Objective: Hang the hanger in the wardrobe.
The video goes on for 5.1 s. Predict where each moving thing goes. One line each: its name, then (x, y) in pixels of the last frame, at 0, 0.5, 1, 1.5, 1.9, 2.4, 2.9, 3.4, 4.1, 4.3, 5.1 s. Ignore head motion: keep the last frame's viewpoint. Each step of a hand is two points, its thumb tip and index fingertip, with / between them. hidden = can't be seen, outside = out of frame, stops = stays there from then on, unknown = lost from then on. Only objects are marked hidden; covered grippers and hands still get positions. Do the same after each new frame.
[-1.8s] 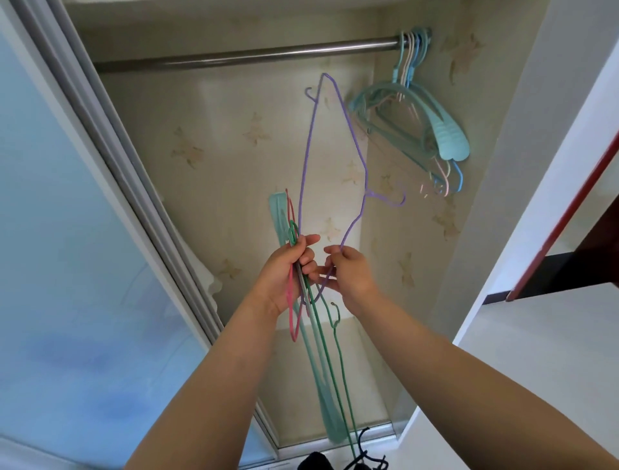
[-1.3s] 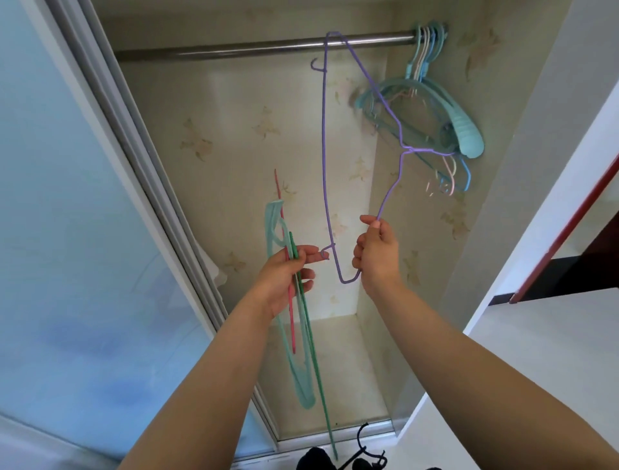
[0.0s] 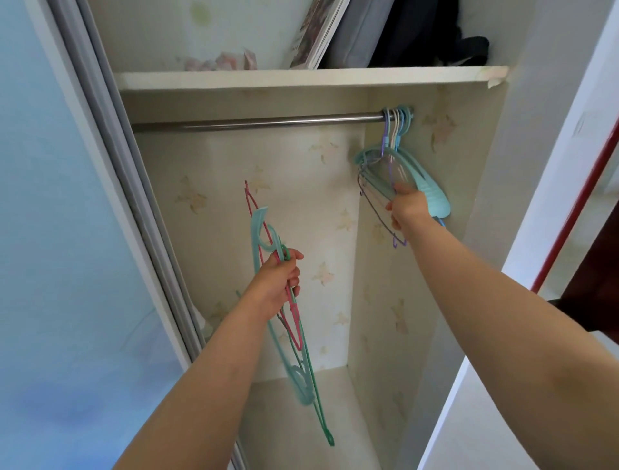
purple wire hanger: (382, 194) (385, 206) stops
green wire hanger: (309, 359) (337, 361) (339, 386) (348, 376) (374, 378) (360, 364) (344, 334) (320, 296) (366, 185) (382, 191) (380, 196)
pink wire hanger: (277, 271) (283, 282) (286, 287) (279, 309) (263, 313) (282, 335) (255, 343) (262, 313) (284, 298) (278, 293) (294, 280)
teal plastic hanger: (280, 308) (302, 315) (311, 356) (286, 363) (263, 359) (253, 394) (260, 391) (281, 364) (285, 339) (275, 342) (306, 359)
left hand: (294, 259)/(302, 259) (301, 260)/(301, 257) (308, 282)/(320, 282) (285, 294)/(294, 293) (276, 300)/(283, 299) (290, 332)/(298, 339) (269, 315)/(275, 320) (266, 276)/(272, 280) (291, 260)/(299, 268) (296, 259)/(295, 272) (292, 272)/(302, 288)
right hand: (400, 205)/(394, 188) (304, 322)/(301, 332) (329, 328)/(320, 332) (370, 274)/(342, 294) (348, 302)/(354, 313) (381, 249)/(388, 251) (356, 274)/(363, 276) (360, 339)/(368, 332) (387, 198)/(378, 212) (403, 203)/(395, 218) (324, 322)/(303, 345)

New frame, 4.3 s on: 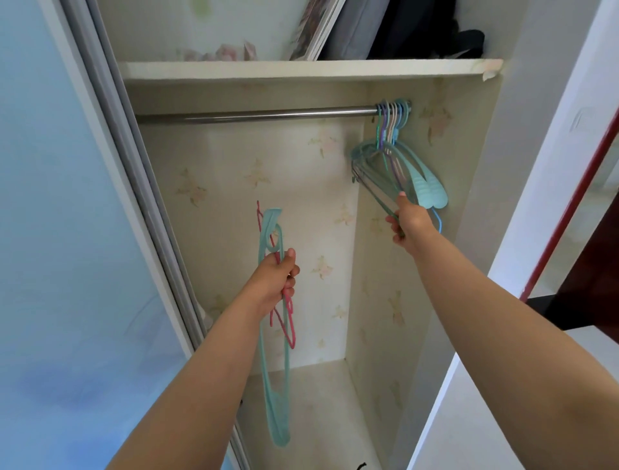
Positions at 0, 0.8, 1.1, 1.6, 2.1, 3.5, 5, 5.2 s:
pink wire hanger: (278, 281) (293, 267) (305, 273) (287, 248) (289, 227) (360, 178) (368, 191) (368, 191)
teal plastic hanger: (274, 328) (312, 338) (312, 347) (299, 320) (295, 271) (276, 301) (354, 161) (360, 161)
left hand: (294, 248)/(294, 260) (291, 259)/(301, 276) (295, 272)/(302, 288) (290, 289)/(290, 289) (284, 256)/(299, 262) (249, 247)/(254, 249) (283, 235)/(288, 234) (285, 237)/(288, 236)
right hand: (400, 194)/(392, 209) (322, 309)/(302, 332) (286, 344)/(282, 351) (326, 301)/(318, 311) (337, 267)/(328, 274) (381, 179)/(370, 160) (382, 167)/(384, 168) (384, 164)/(387, 168)

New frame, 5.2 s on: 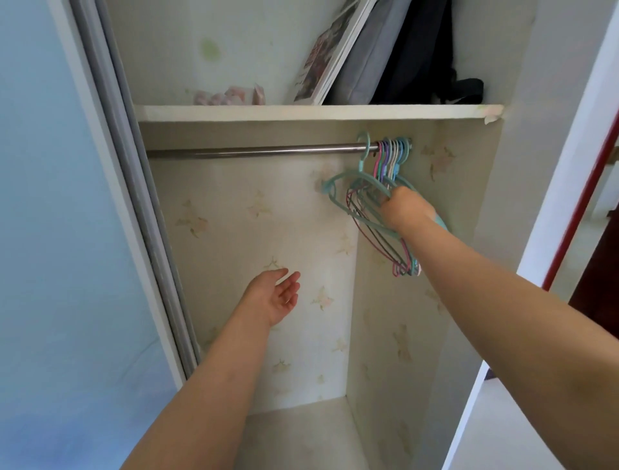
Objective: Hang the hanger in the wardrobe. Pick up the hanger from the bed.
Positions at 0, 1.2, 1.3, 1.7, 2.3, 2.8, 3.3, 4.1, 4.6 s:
teal plastic hanger: (369, 201) (525, 276) (525, 276) hidden hidden hidden hidden hidden hidden
left hand: (289, 273)/(292, 272) outside outside unknown
right hand: (388, 200)/(391, 203) outside outside unknown

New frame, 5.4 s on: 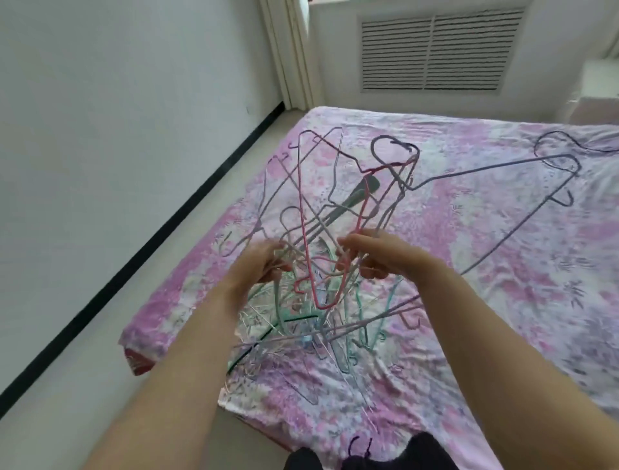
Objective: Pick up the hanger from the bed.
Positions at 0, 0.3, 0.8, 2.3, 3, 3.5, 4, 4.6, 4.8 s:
bunch of assorted hangers: (324, 233) (321, 207) (314, 282) (267, 320) (226, 299) (205, 334) (214, 345) (234, 335) (232, 343)
white wire hanger: hidden hidden hidden (357, 343) (332, 367) (359, 364) (358, 375) (375, 388) (349, 402)
red wire hanger: (334, 208) (327, 182) (273, 238) (213, 288) (161, 262) (125, 314) (141, 304) (174, 297) (168, 312)
left hand: (284, 240)/(287, 255) (314, 231)/(281, 206) (312, 256)/(330, 277) (269, 285)/(272, 282) (217, 292)/(233, 283) (176, 322)/(194, 300) (208, 341)/(225, 325) (230, 336)/(247, 321) (229, 340)/(245, 323)
right hand: (336, 239)/(342, 251) (322, 221)/(324, 233) (305, 244)/(322, 244) (348, 301)/(351, 312) (308, 327)/(310, 325) (327, 317)/(328, 318) (342, 353)/(343, 352) (368, 354)/(362, 352) (352, 341)/(343, 342)

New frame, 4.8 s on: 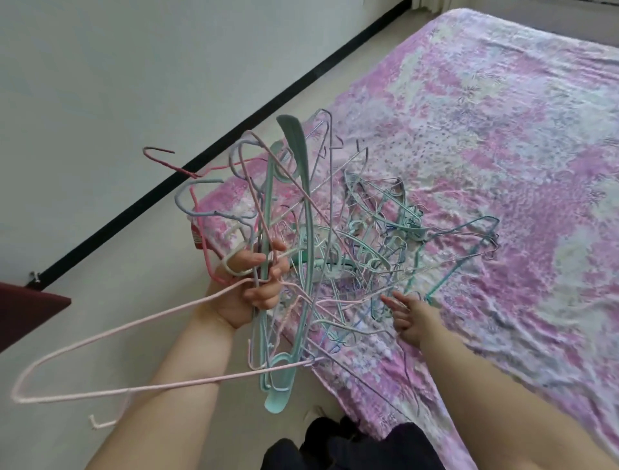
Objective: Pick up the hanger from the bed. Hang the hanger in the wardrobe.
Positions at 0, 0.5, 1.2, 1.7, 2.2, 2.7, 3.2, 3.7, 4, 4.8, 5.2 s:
bunch of assorted hangers: (279, 262) (298, 279) (313, 288) (317, 280) (314, 277) (302, 271) (193, 369) outside hidden hidden hidden
white wire hanger: (372, 354) (375, 366) (375, 386) (394, 377) (375, 368) (404, 360) (359, 380) outside outside hidden hidden
red wire hanger: (224, 208) (252, 220) (278, 223) (283, 218) (272, 220) (247, 231) (105, 324) hidden hidden hidden hidden
left hand: (277, 259)/(298, 247) (295, 277)/(316, 268) (309, 306)/(323, 297) (314, 301)/(327, 291) (314, 294)/(326, 284) (299, 275)/(311, 265) (191, 363)/(204, 350) outside unknown
right hand: (397, 301)/(388, 299) (380, 327)/(385, 314) (385, 336)/(384, 327) (402, 324)/(400, 325) (394, 311)/(388, 305) (419, 290)/(414, 291) (350, 294)/(339, 296) outside outside unknown

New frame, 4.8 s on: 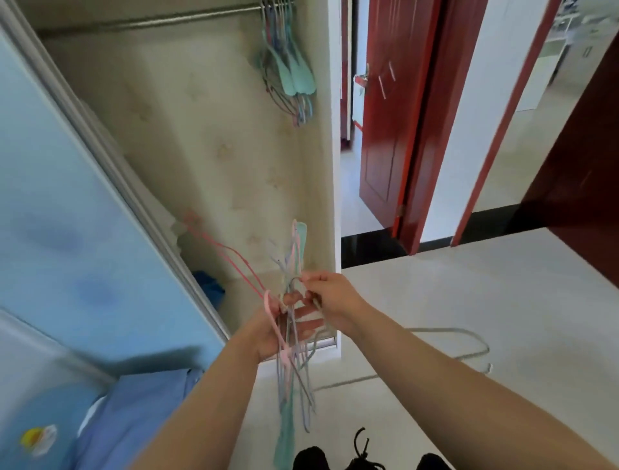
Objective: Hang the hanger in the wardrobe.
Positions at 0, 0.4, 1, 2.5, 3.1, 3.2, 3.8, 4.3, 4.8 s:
bunch of assorted hangers: (292, 334) (281, 304) (239, 276) (279, 260) (220, 215) (211, 205) (196, 184) (225, 184) (225, 188)
white wire hanger: (401, 354) (377, 327) (308, 299) (290, 211) (246, 139) (229, 111) (233, 69) (220, 73) (220, 73)
red wire hanger: (237, 266) (198, 279) (160, 256) (223, 247) (185, 176) (178, 163) (169, 137) (201, 139) (207, 149)
left hand: (308, 298)/(314, 300) (274, 268)/(272, 267) (234, 240)/(238, 240) (264, 229)/(270, 229) (222, 180)/(227, 184) (214, 170)/(218, 176) (203, 149)/(205, 157) (227, 165)/(231, 177) (218, 154)/(238, 187)
right hand: (303, 283)/(297, 287) (286, 279)/(290, 285) (334, 309)/(341, 317) (312, 227)/(320, 238) (274, 168)/(271, 176) (261, 142)/(257, 150) (258, 72)/(258, 86) (195, 117)/(212, 131) (235, 135)/(234, 133)

